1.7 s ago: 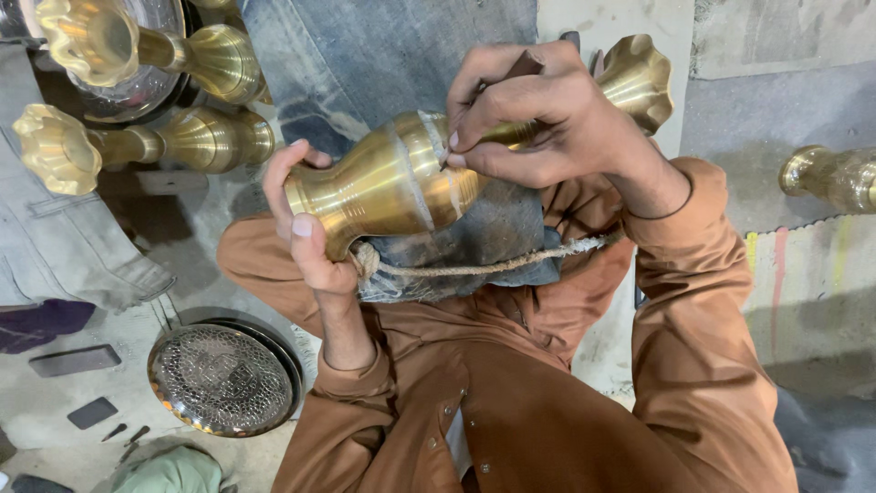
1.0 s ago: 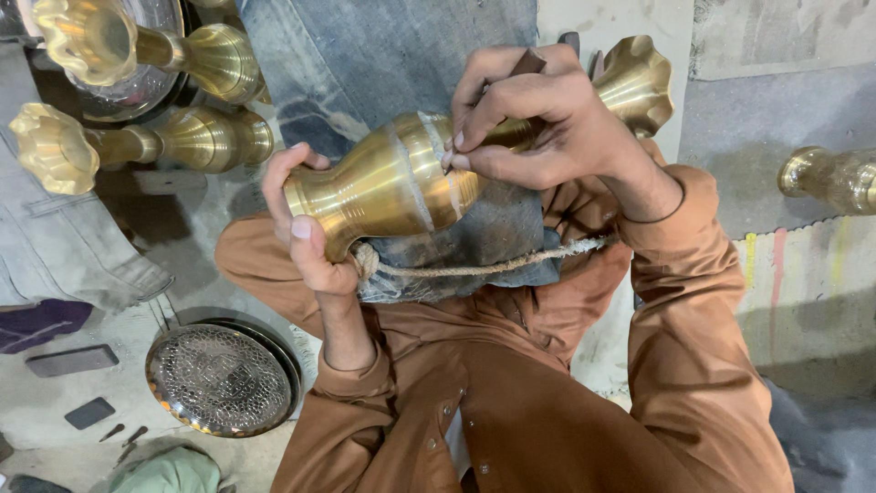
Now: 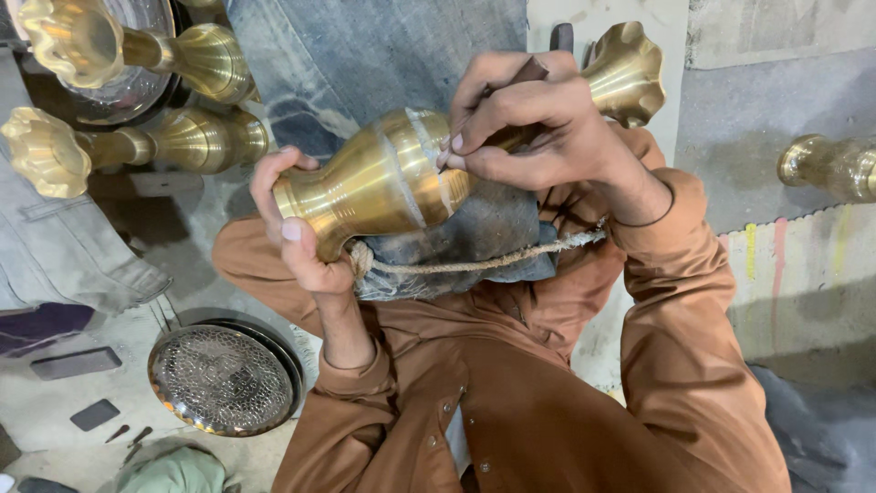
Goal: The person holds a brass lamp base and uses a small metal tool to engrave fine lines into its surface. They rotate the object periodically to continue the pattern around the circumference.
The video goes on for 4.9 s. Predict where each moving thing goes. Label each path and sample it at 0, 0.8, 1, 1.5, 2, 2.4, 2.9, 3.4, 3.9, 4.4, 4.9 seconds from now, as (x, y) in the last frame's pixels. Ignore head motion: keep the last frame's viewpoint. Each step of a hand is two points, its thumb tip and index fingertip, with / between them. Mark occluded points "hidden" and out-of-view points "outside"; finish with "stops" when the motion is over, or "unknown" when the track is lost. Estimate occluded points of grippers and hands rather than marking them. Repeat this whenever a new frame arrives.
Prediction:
brass lamp base with gray bands: (423, 159) (426, 157) (438, 141) (436, 135) (434, 135) (431, 135) (423, 130) (419, 125) stops
small metal engraving tool: (495, 101) (501, 107) (527, 133) (521, 128) (519, 128) (517, 129) (514, 161) (512, 154) (511, 156) (510, 163) (508, 170)
left hand: (295, 223)/(291, 152) (301, 229)/(294, 162) (317, 240)/(306, 186) (337, 251)/(317, 203) (335, 249)/(316, 202) (336, 250)/(315, 203) (334, 247)/(314, 204) stops
right hand: (460, 160)/(467, 150) (469, 151)/(474, 142) (478, 160)/(490, 146) (463, 155)/(476, 141) (467, 152)/(477, 144) (469, 156)/(480, 148) (470, 163)/(491, 157) (465, 154)/(485, 147) (466, 153)/(486, 152) (469, 159)/(486, 161) (470, 163)/(488, 166)

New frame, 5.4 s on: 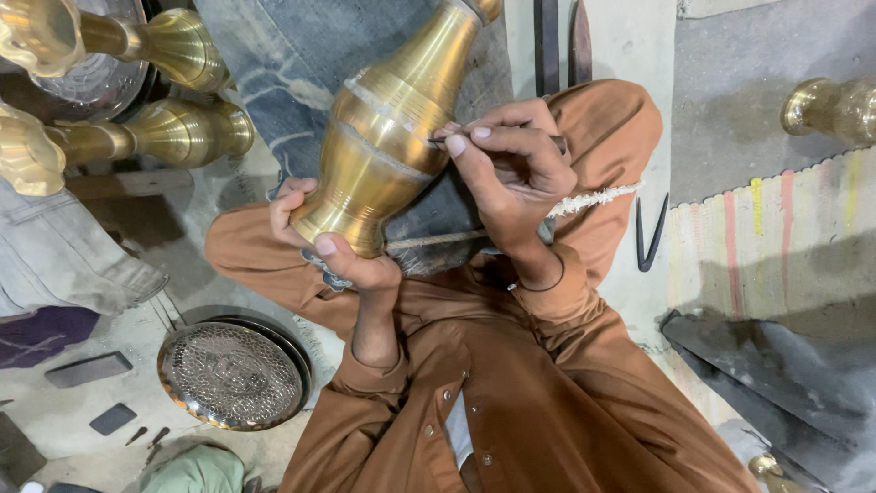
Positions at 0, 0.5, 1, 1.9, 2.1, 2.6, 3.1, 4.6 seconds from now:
brass lamp base with gray bands: (402, 100) (402, 98) (402, 97) (402, 96) (401, 94) (402, 93) (433, 101) (421, 127)
small metal engraving tool: (498, 142) (496, 150) (496, 164) (488, 185) (488, 175) (486, 183) (533, 109) (467, 62)
left hand: (330, 229)/(301, 188) (332, 229)/(301, 188) (328, 227)/(302, 186) (328, 227)/(304, 185) (330, 228)/(301, 185) (329, 225)/(304, 184) (298, 189)/(283, 125) (306, 182)/(302, 104)
right hand: (459, 142)/(476, 140) (457, 145)/(475, 147) (448, 158)/(470, 156) (438, 174)/(461, 178) (440, 167)/(465, 166) (434, 174)/(460, 179) (498, 127)/(513, 111) (447, 121)/(447, 111)

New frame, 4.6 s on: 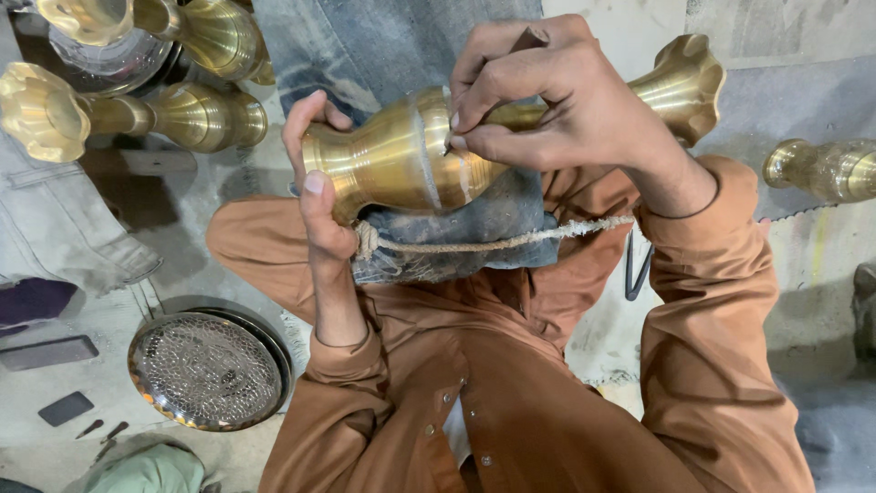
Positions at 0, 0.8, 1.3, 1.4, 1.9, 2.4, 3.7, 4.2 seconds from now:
brass lamp base with gray bands: (438, 140) (437, 140) (438, 140) (439, 140) (448, 136) (450, 133) (446, 119) (440, 120)
small metal engraving tool: (495, 85) (497, 85) (505, 90) (506, 90) (541, 101) (526, 126) (541, 142) (521, 154)
left hand: (320, 180)/(323, 104) (318, 180)/(322, 104) (314, 182)/(324, 109) (314, 181)/(323, 109) (314, 179)/(323, 120) (313, 181)/(321, 122) (330, 215)/(325, 171) (342, 227)/(328, 181)
right hand: (469, 137)/(471, 127) (468, 137)/(472, 127) (479, 145)/(481, 136) (480, 148)/(479, 137) (493, 140)/(496, 121) (472, 144)/(484, 134) (509, 152)/(548, 120) (476, 152)/(496, 148)

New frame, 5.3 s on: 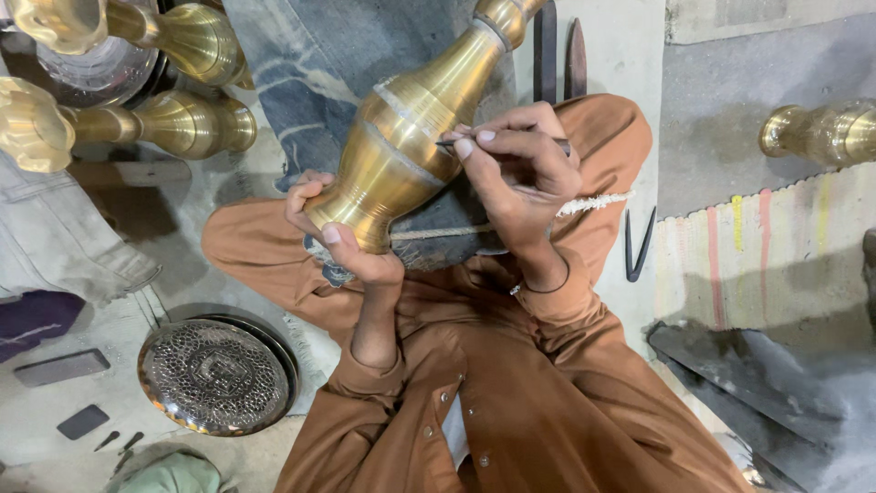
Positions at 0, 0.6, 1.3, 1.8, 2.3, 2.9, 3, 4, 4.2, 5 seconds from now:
brass lamp base with gray bands: (423, 110) (423, 109) (423, 107) (423, 106) (424, 103) (427, 101) (426, 100) (440, 75) (438, 59) (425, 57)
small metal engraving tool: (504, 144) (502, 159) (493, 183) (494, 176) (490, 179) (492, 181) (491, 178) (504, 41) outside outside
left hand: (338, 225)/(321, 182) (340, 225)/(319, 181) (339, 223)/(320, 181) (338, 219)/(319, 178) (341, 219)/(321, 177) (347, 216)/(324, 174) (348, 215)/(324, 173) (418, 217)/(362, 184) (485, 212)/(415, 201) (507, 199)/(430, 189)
right hand: (465, 142)/(482, 143) (464, 150)/(483, 152) (449, 167)/(470, 171) (448, 165)/(469, 168) (448, 168)/(469, 171) (448, 170)/(467, 176) (449, 167)/(468, 171) outside/(472, 1) outside outside

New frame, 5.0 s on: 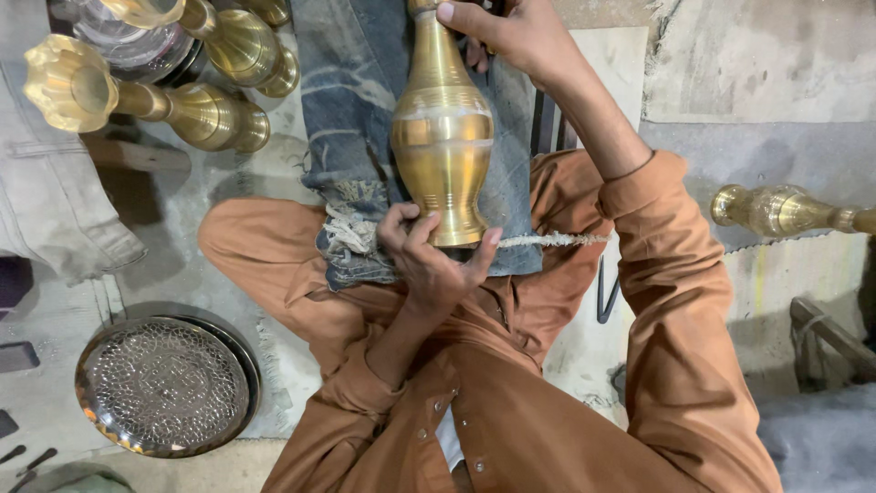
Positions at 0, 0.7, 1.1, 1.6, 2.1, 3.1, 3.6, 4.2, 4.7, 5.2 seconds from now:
brass lamp base with gray bands: (441, 96) (448, 87) (458, 84) (466, 85) (468, 87) (458, 87) (448, 88) stops
small metal engraving tool: (479, 45) (532, 122) (507, 138) (502, 127) (504, 127) (500, 117) (492, 112) (486, 123) (517, 142) (514, 136)
left hand: (498, 232)/(431, 212) (501, 237)/(428, 207) (467, 213)/(447, 207) (457, 222)/(457, 219) (458, 222)/(460, 220) (448, 222)/(452, 221) (440, 220)/(443, 218) (436, 217)/(439, 215) stops
right hand: (445, 11)/(451, 28) (516, 137)/(523, 104) (469, 160)/(470, 143) (470, 150)/(473, 143) (472, 149)/(478, 142) (472, 155)/(471, 147) (474, 158)/(472, 147) (477, 155)/(476, 144) (480, 161)/(486, 153) (478, 163)/(478, 152)

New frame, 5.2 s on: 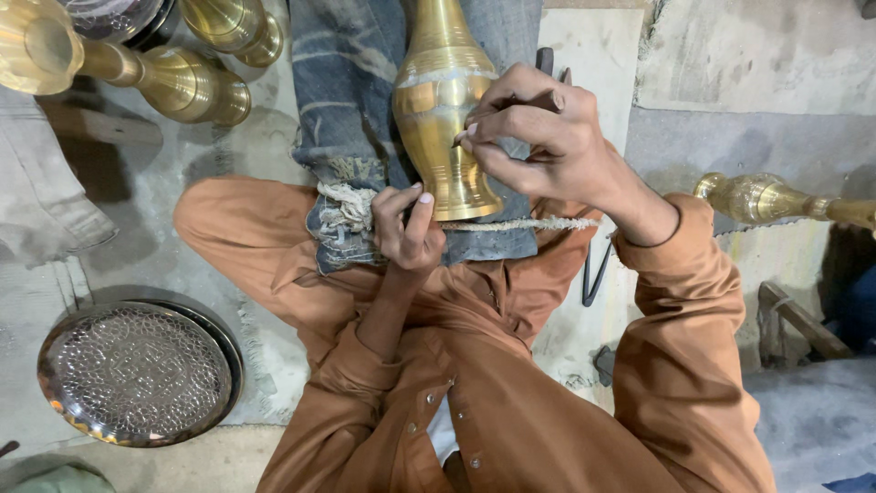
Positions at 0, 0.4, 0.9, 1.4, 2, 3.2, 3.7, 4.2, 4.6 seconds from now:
small metal engraving tool: (512, 116) (511, 114) (511, 116) (498, 95) (498, 86) (487, 78) (526, 116) (520, 108) (519, 106)
right hand: (474, 143)/(475, 133) (475, 145)/(480, 139) (484, 150)/(488, 145) (458, 119)/(464, 111) (463, 119)/(474, 112) (477, 119)/(476, 110) (478, 128)/(488, 123) (476, 129)/(482, 122) (473, 135)/(480, 127)

